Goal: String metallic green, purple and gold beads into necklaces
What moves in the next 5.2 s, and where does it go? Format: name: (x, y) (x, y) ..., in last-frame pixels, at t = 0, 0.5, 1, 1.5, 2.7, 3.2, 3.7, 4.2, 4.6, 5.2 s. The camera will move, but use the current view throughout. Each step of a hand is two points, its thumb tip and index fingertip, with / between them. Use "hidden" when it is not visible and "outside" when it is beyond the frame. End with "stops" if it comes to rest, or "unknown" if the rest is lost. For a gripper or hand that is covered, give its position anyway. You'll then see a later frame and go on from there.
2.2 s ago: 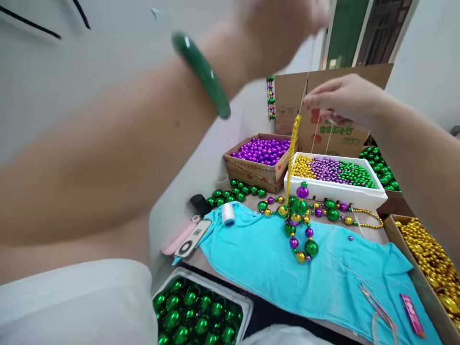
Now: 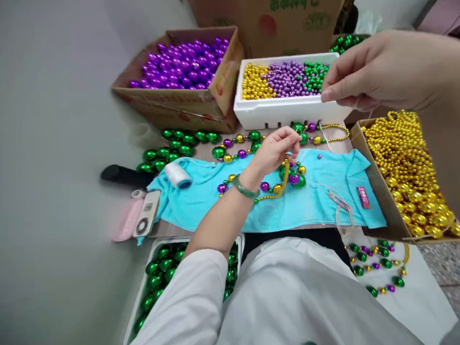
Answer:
green, purple and gold bead necklace: (273, 182) (280, 178) (277, 176) (281, 179) (281, 175) (278, 176) (276, 176) (269, 175) (264, 178) (262, 181)
small pink thread snips: (340, 202) (340, 202) (339, 197) (346, 192) (317, 182) (340, 189) (343, 198) stops
left hand: (301, 136)/(296, 142) (298, 158)/(296, 160) (302, 168)/(300, 170) (299, 164)/(297, 167) (309, 173)/(309, 177) (307, 172)/(306, 177) (304, 169)/(303, 175) (292, 178)/(293, 184) (286, 185)/(289, 189) (286, 190)/(288, 189)

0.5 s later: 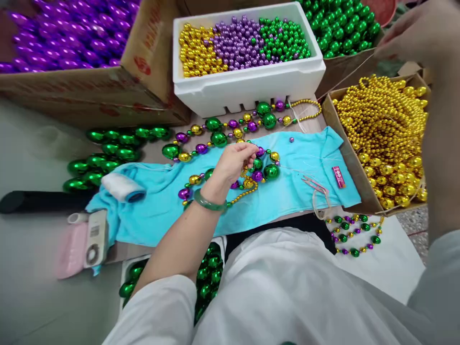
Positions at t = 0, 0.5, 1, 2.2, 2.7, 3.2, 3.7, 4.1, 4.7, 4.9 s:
green, purple and gold bead necklace: (241, 177) (238, 174) (244, 176) (241, 173) (239, 174) (234, 176) (221, 178) (221, 180) stops
small pink thread snips: (316, 186) (314, 184) (320, 178) (285, 174) (314, 174) (319, 183) stops
left hand: (259, 149)/(257, 152) (268, 159)/(266, 162) (263, 156)/(262, 159) (275, 165)/(275, 170) (273, 164)/(273, 169) (266, 163)/(266, 169) (252, 176)/(255, 182) (248, 184)/(253, 187) (251, 189)/(254, 187) (250, 190)/(250, 198)

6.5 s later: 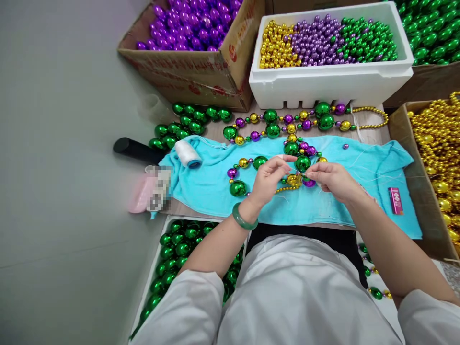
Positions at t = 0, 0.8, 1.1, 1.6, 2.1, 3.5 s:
green, purple and gold bead necklace: (279, 168) (281, 173) (281, 171) (281, 174) stops
left hand: (290, 166)/(289, 174) (293, 174)/(287, 183) (290, 179)/(290, 187) (308, 197)/(312, 199) (315, 214)/(324, 217) (313, 197)/(317, 199)
right hand: (306, 174)/(307, 176) (318, 180)/(316, 182) (321, 170)/(325, 173) (312, 177)/(319, 179) (327, 200)/(330, 204) (330, 197)/(332, 200)

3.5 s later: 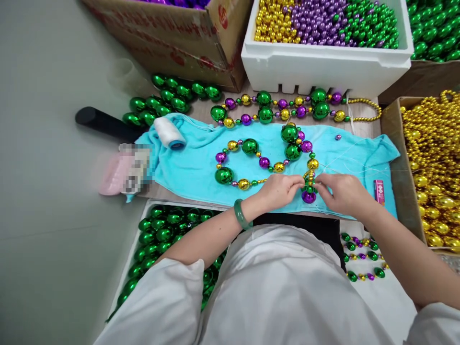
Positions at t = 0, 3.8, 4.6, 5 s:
green, purple and gold bead necklace: (273, 163) (258, 82) (264, 162) (263, 166)
left hand: (300, 186)/(305, 188) (189, 86)/(208, 83) (263, 139)/(268, 151) (274, 153)/(272, 169)

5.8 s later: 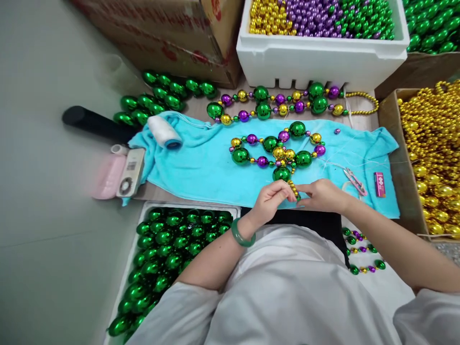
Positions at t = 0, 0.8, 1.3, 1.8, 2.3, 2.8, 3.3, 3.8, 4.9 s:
green, purple and gold bead necklace: (280, 155) (285, 157) (286, 152) (286, 149) (287, 149) (284, 149) stops
left hand: (291, 187)/(291, 199) (303, 168)/(303, 180) (300, 177)/(296, 188) (302, 162)/(296, 170) (304, 173)/(303, 181) (306, 179)/(307, 184) (306, 171)/(305, 178) (301, 180)/(302, 186) (312, 180)/(305, 186)
right hand: (295, 203)/(291, 193) (321, 192)/(330, 196) (310, 184)/(311, 186) (313, 175)/(316, 179) (311, 178)/(311, 180) (318, 173)/(318, 176) (314, 177)/(313, 180) (312, 178)/(309, 181) (318, 176)/(315, 179)

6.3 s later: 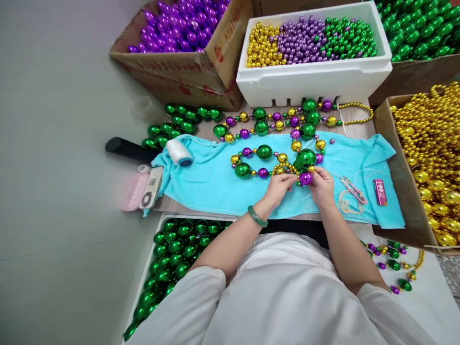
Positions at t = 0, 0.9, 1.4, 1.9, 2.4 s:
left hand: (299, 178)/(298, 180) (301, 178)/(293, 184) (302, 178)/(292, 183) (299, 176)/(296, 180) (289, 183)/(291, 188)
right hand: (311, 171)/(311, 170) (320, 172)/(319, 168) (301, 180)/(296, 180) (301, 174)/(304, 176) (313, 171)/(315, 173)

